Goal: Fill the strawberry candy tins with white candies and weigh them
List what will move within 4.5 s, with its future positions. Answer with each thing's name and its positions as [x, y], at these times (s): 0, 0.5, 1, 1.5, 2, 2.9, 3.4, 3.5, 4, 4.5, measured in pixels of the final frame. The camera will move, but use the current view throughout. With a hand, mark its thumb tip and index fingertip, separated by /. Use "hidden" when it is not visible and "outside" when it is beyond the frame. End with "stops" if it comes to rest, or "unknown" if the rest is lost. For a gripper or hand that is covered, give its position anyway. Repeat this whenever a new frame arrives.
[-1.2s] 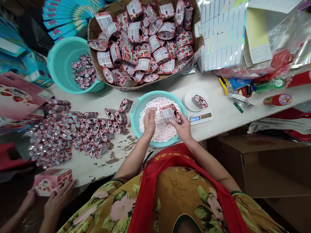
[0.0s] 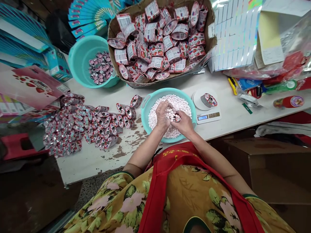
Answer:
strawberry candy tin: [176, 118] [176, 115] [177, 115] [177, 114] [179, 115] [182, 117] [183, 118] [179, 118] [180, 124] [239, 122]
left hand: [165, 98]/[166, 105] [168, 96]/[168, 103] [167, 93]/[169, 104] [167, 91]/[171, 103] [168, 90]/[172, 103] [169, 103]/[167, 108] [167, 99]/[168, 107] [168, 99]/[172, 108] [176, 103]/[178, 112] [187, 95]/[184, 100]
right hand: [171, 121]/[171, 115] [172, 119]/[172, 111] [172, 118]/[174, 112] [173, 117]/[174, 111] [173, 118]/[174, 110] [177, 122]/[177, 113] [180, 124]/[180, 114] [178, 125]/[178, 115] [177, 126]/[178, 122] [238, 126]/[244, 120]

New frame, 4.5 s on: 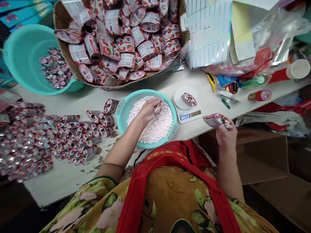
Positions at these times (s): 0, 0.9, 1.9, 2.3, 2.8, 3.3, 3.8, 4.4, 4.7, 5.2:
strawberry candy tin: [189, 100] [172, 101] [169, 130] [168, 130] [167, 128] [167, 130] [185, 128] [190, 98] stops
strawberry candy tin: [217, 121] [191, 96] [189, 95] [189, 95] [189, 95] [189, 95] [189, 95] [171, 96] [170, 124] [165, 127]
left hand: [164, 98]/[161, 102] [170, 107]/[168, 107] [158, 112]/[163, 120] [158, 112]/[164, 121] [160, 111]/[167, 121] [166, 118]/[166, 123] [164, 108]/[162, 114] [170, 102]/[170, 103] [164, 112]/[165, 119] [160, 112]/[162, 119]
right hand: [216, 126]/[221, 119] [188, 99]/[194, 92] [164, 136]/[168, 126] [163, 136]/[167, 127] [164, 134]/[168, 125] [164, 134]/[166, 127] [182, 134]/[185, 123] [186, 102]/[194, 95] [168, 128]/[169, 122] [163, 134]/[166, 126]

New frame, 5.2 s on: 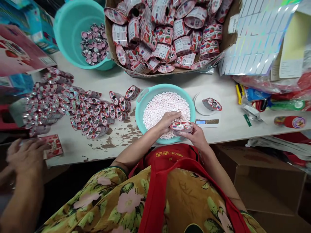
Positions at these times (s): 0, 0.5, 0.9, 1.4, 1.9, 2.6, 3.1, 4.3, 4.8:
strawberry candy tin: [212, 104] [212, 104] [213, 104] [120, 124] hidden hidden hidden hidden hidden
strawberry candy tin: [181, 127] [189, 143] [218, 132] [207, 103] [207, 103] [208, 104] [125, 118] [121, 128] [121, 128]
strawberry candy tin: hidden hidden hidden hidden hidden hidden [222, 55] [215, 103] [181, 121]
left hand: [182, 112]/[181, 118] [187, 105]/[182, 108] [210, 104]/[209, 104] [124, 123]/[118, 124] [146, 108]/[144, 113] [207, 106]/[206, 105] [125, 125]/[123, 124] [178, 114]/[175, 113] [158, 101]/[159, 105]
right hand: [179, 134]/[182, 126] [187, 150]/[188, 139] [213, 134]/[218, 129] [214, 110]/[223, 104] [233, 131]/[233, 130] [226, 131]/[225, 130] [213, 57]/[217, 49] [237, 90]/[206, 92] [176, 124]/[181, 114]

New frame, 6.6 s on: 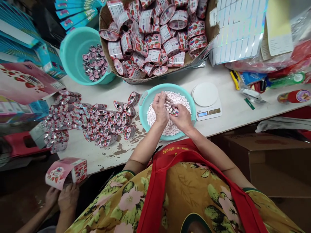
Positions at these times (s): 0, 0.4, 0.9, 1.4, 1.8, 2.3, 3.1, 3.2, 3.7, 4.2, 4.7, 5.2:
strawberry candy tin: [174, 111] [174, 111] [173, 112] [205, 95] stops
strawberry candy tin: hidden hidden hidden [159, 58] [160, 60] [200, 114] [173, 119] [173, 119] [171, 117] [174, 114] [175, 113] [174, 117]
left hand: [164, 90]/[166, 98] [166, 89]/[169, 95] [161, 92]/[165, 99] [155, 61]/[153, 53] [154, 62]/[154, 64] [175, 104]/[172, 101] [162, 102]/[163, 105] [164, 103]/[163, 107] [161, 98]/[163, 107] [164, 93]/[165, 103] [167, 92]/[171, 101] [164, 93]/[169, 103]
right hand: [169, 114]/[171, 108] [169, 113]/[170, 107] [170, 114]/[172, 107] [204, 94]/[208, 90] [199, 97]/[205, 86] [196, 114]/[198, 106] [170, 122]/[169, 116] [168, 122]/[168, 116] [168, 120]/[168, 114] [170, 117]/[170, 111] [170, 116]/[171, 112] [169, 120]/[169, 113]

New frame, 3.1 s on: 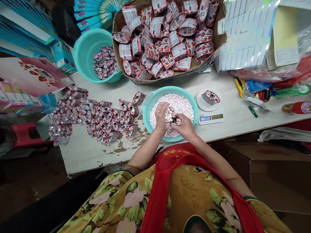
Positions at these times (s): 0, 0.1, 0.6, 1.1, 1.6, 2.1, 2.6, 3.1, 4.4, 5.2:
strawberry candy tin: [210, 98] [210, 98] [210, 98] [210, 98] [210, 98] [210, 98] [210, 98] [210, 89] [135, 118] [135, 118]
strawberry candy tin: [176, 121] [176, 121] [174, 119] [177, 116] [178, 116] [177, 119] [195, 132] [223, 113] hidden [211, 99]
strawberry candy tin: hidden hidden hidden hidden hidden hidden hidden hidden [150, 59] [178, 118]
left hand: [167, 104]/[167, 106] [168, 104]/[167, 108] [165, 99]/[167, 108] [170, 95]/[170, 105] [172, 94]/[175, 103] [169, 95]/[173, 105] [173, 108]/[172, 109] [203, 92]/[202, 92] [173, 112]/[168, 108] [160, 97]/[165, 105]
right hand: [172, 124]/[172, 117] [171, 124]/[171, 118] [170, 122]/[171, 116] [172, 119]/[173, 113] [173, 118]/[175, 114] [172, 121]/[172, 115] [189, 135]/[192, 127] [216, 113]/[222, 108] [156, 67]/[156, 56] [175, 122]/[175, 115]

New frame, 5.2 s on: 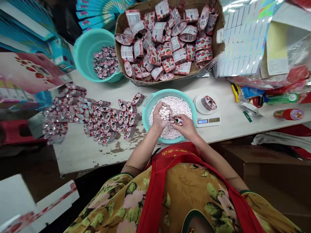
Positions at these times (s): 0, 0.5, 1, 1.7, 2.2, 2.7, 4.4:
strawberry candy tin: [208, 103] [208, 103] [208, 103] [208, 103] [208, 103] [208, 103] [132, 110]
strawberry candy tin: [177, 120] [175, 118] [176, 116] [177, 117] [178, 117] [186, 127] [211, 102]
left hand: [161, 99]/[165, 107] [169, 99]/[167, 106] [173, 97]/[171, 106] [178, 96]/[175, 105] [179, 96]/[176, 106] [172, 106]/[172, 108] [136, 103]/[134, 106]
right hand: [173, 124]/[174, 118] [172, 121]/[171, 114] [173, 120]/[173, 113] [173, 120]/[174, 113] [173, 120]/[175, 114] [184, 131]/[187, 124] [208, 98]/[219, 91]

